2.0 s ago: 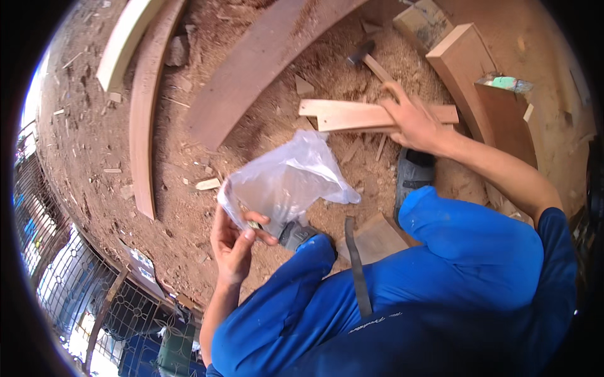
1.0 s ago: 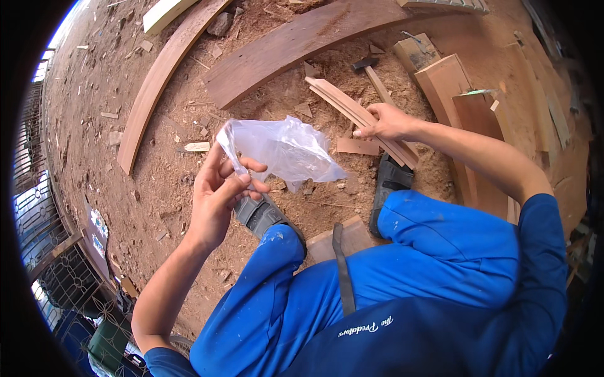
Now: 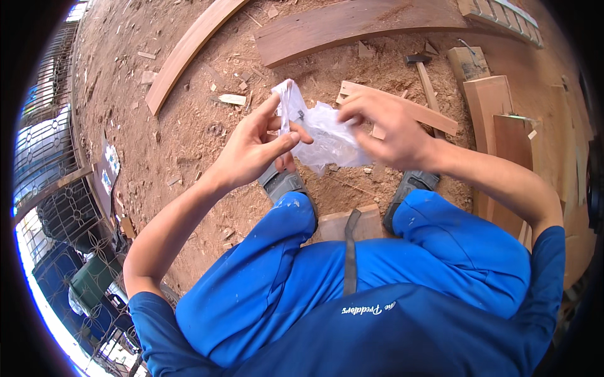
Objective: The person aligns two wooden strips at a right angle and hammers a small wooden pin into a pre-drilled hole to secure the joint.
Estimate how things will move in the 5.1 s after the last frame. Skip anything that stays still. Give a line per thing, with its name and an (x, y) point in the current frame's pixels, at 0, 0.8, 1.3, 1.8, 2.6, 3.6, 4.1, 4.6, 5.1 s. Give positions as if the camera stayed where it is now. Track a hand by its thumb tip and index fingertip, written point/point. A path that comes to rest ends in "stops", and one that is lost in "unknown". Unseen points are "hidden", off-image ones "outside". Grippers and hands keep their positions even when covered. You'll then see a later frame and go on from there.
translucent plastic bag: (323, 135) (329, 130) (318, 131) (261, 93) (257, 75) (255, 68) stops
long drilled wooden strip: hidden hidden hidden hidden hidden (358, 143) (352, 142) (333, 167) (331, 184)
long drilled wooden strip: (404, 106) (404, 106) (404, 106) (404, 106) (389, 114) (385, 162) (384, 138) (383, 160) (383, 160)
left hand: (297, 132)/(290, 89) (329, 202)/(329, 130) (288, 152)/(285, 105) (218, 108)/(205, 81) (216, 82)/(193, 52) (321, 122)/(308, 88) (314, 114)/(317, 112) (331, 129)/(332, 126) (338, 136)/(336, 133)
right hand: (347, 140)/(339, 124) (305, 142)/(302, 151) (311, 142)/(307, 138) (391, 103)/(390, 101) (405, 125)/(402, 125) (392, 164)/(392, 160) (389, 138)/(389, 135) (350, 121)/(345, 114) (352, 133)/(349, 125)

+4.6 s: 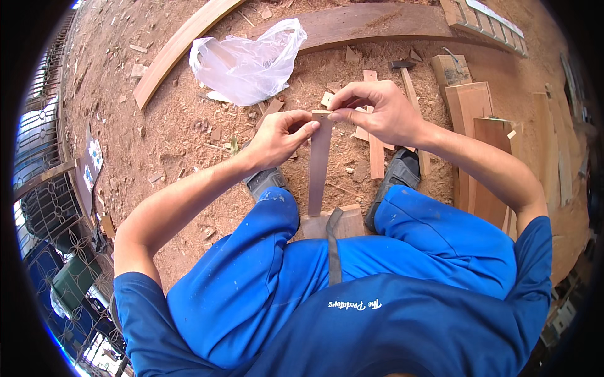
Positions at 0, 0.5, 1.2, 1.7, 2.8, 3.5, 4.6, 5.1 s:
long drilled wooden strip: (319, 162) (317, 178) (317, 177) (314, 179) (302, 171) (303, 172) (304, 169) (311, 168)
long drilled wooden strip: (362, 117) (362, 117) (362, 117) (362, 118) (350, 115) (345, 118) (348, 117) (356, 117)
long drilled wooden strip: (376, 137) (376, 137) (376, 137) (376, 137) (405, 91) (381, 81) stops
left hand: (317, 125)/(318, 124) (324, 132)/(322, 130) (323, 134)/(321, 134) (318, 136)/(312, 142) (288, 118)/(299, 124) (288, 121)/(297, 123) (296, 121)/(285, 132) (308, 124)/(304, 111)
right hand: (337, 117)/(333, 111) (339, 127)/(337, 119) (335, 128)/(332, 113) (345, 119)/(354, 114) (357, 126)/(354, 108) (355, 127)/(349, 110) (352, 130)/(347, 108) (361, 130)/(354, 108)

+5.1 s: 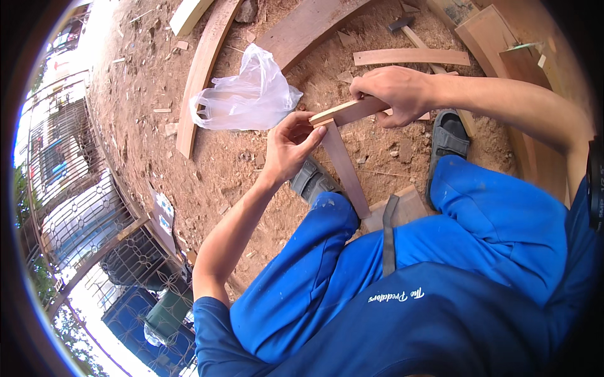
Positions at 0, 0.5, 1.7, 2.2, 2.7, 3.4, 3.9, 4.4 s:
long drilled wooden strip: (343, 170) (305, 126) (297, 90) (346, 151) (355, 163) (358, 166) (361, 166) (362, 169)
long drilled wooden strip: (363, 107) (354, 77) (350, 62) (373, 84) (368, 86) (365, 85) (364, 80) (366, 91)
left hand: (325, 129)/(318, 117) (308, 121)/(308, 95) (285, 102)/(269, 77) (321, 112)/(318, 98) (320, 115)/(321, 111) (323, 119)/(320, 116) (322, 119)/(319, 116) (314, 120)/(319, 116)
right hand: (380, 114)/(363, 96) (358, 88)/(347, 72) (375, 76)/(366, 55) (381, 84)/(388, 81) (417, 80)/(398, 60) (410, 64)/(396, 52) (412, 63)/(403, 53) (417, 72)/(402, 55)

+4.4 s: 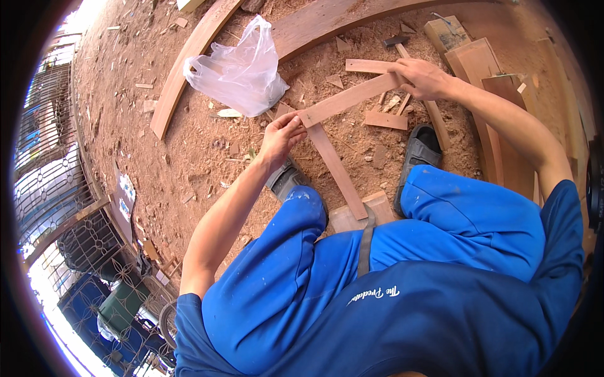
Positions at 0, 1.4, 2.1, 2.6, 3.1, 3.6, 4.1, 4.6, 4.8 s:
long drilled wooden strip: (337, 170) (360, 186) (363, 186) (357, 187) (350, 180) (348, 181) (348, 180) stops
long drilled wooden strip: (351, 97) (406, 161) (393, 165) (383, 155) (377, 153) (360, 133) (369, 122) (361, 120) (364, 114)
left hand: (298, 116)/(303, 113) (351, 159)/(340, 133) (350, 170)/(352, 135) (340, 153)/(333, 126) (331, 146)/(330, 120) (334, 139)/(331, 123) (330, 131)/(330, 122) (324, 126)/(326, 121) (322, 125)/(323, 120)
right hand: (403, 87)/(392, 69) (357, 142)/(347, 140) (369, 141)/(354, 138) (349, 141)/(352, 128) (352, 139)/(355, 131) (356, 129)/(362, 126) (354, 118)/(360, 115) (345, 123)/(345, 117) (338, 128)/(339, 122)

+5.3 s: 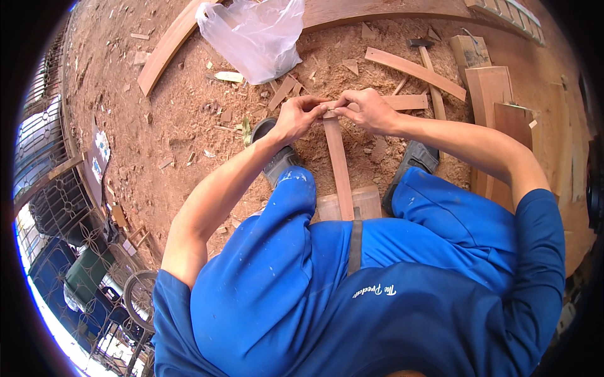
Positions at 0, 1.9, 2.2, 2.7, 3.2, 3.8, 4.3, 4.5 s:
long drilled wooden strip: (338, 165) (347, 167) (343, 180) (340, 186) (344, 178) (348, 174) (351, 165) (350, 161)
long drilled wooden strip: (387, 103) (367, 121) (374, 145) (375, 152) (386, 153) (379, 134) (393, 114) (404, 112)
small thin nail: hidden (352, 129) (367, 155) (370, 160) (368, 148) (362, 144) hidden hidden
left hand: (328, 106)/(327, 102) (347, 132)/(345, 114) (359, 163)/(356, 129) (359, 165)/(360, 133) (355, 145)/(354, 126) (352, 143)/(357, 124) (351, 121)/(351, 108) (350, 119)/(349, 107)
right hand: (336, 111)/(337, 107) (364, 141)/(365, 132) (378, 167)/(378, 157) (380, 171)/(378, 162) (375, 156)/(373, 137) (363, 156)/(357, 132) (359, 128)/(358, 119) (355, 124)/(358, 119)

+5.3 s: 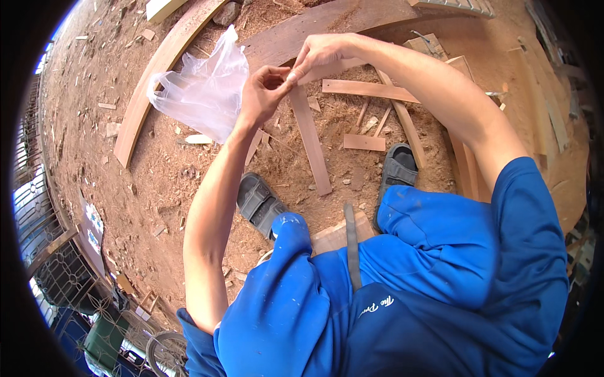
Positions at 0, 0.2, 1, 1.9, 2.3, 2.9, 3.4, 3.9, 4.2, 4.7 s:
long drilled wooden strip: (310, 135) (305, 118) (306, 111) (310, 108) stops
long drilled wooden strip: (335, 68) (330, 48) (337, 35) (312, 29) stops
long drilled wooden strip: (373, 90) (373, 90) (373, 90) (373, 90) (373, 90) (378, 67) (356, 68) stops
wooden-handled hammer: (400, 108) (400, 108) (400, 108) (400, 108) (399, 104) (401, 98) (385, 12) (143, 124) (144, 108) (139, 109)
left hand: (294, 81)/(287, 72) (287, 60)/(280, 53) (268, 54)/(265, 44) (270, 55)/(264, 47) (268, 54)/(261, 46) (272, 54)/(265, 48) stops
right hand: (292, 85)/(297, 76) (284, 62)/(289, 54) (268, 53)/(274, 45) (393, 112)/(401, 104) (401, 131)/(412, 121) (431, 120)/(434, 120) (436, 70)/(431, 62) (343, 102)/(343, 89) (350, 98)/(350, 85) (345, 92)/(344, 78)

